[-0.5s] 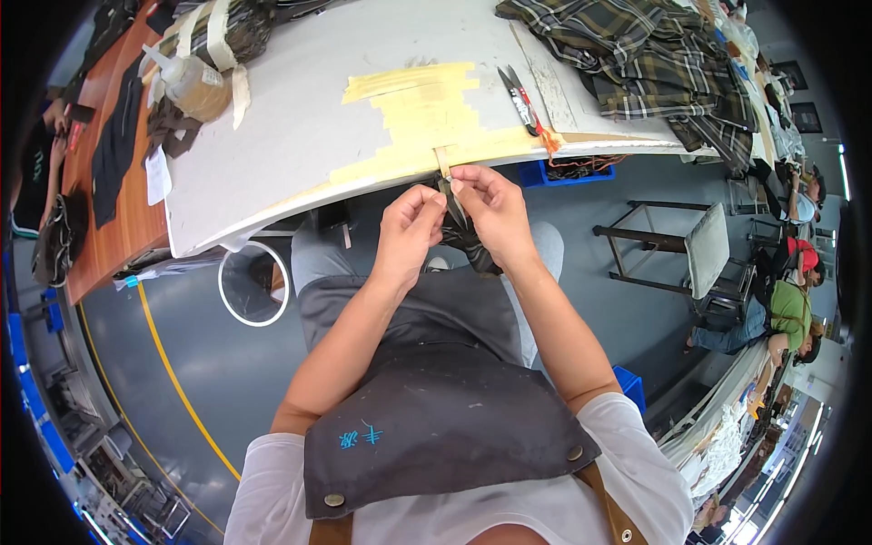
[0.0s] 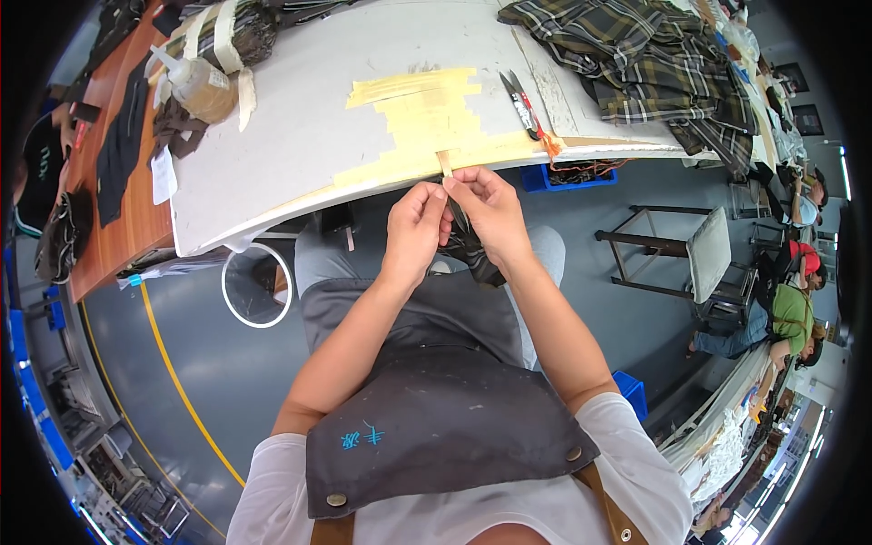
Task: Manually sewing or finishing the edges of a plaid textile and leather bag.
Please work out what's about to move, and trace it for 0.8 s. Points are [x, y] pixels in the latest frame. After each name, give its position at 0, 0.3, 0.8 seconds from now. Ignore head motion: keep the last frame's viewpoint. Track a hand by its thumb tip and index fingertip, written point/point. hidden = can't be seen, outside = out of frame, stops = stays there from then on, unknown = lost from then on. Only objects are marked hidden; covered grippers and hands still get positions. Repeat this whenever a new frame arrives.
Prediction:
dark plaid fabric piece: [466, 243] [471, 254] [471, 296]
left hand: [442, 188]/[452, 204] [445, 199]/[454, 215] [446, 284]/[435, 264]
right hand: [451, 181]/[447, 178] [457, 212]/[459, 190] [499, 309]/[488, 268]

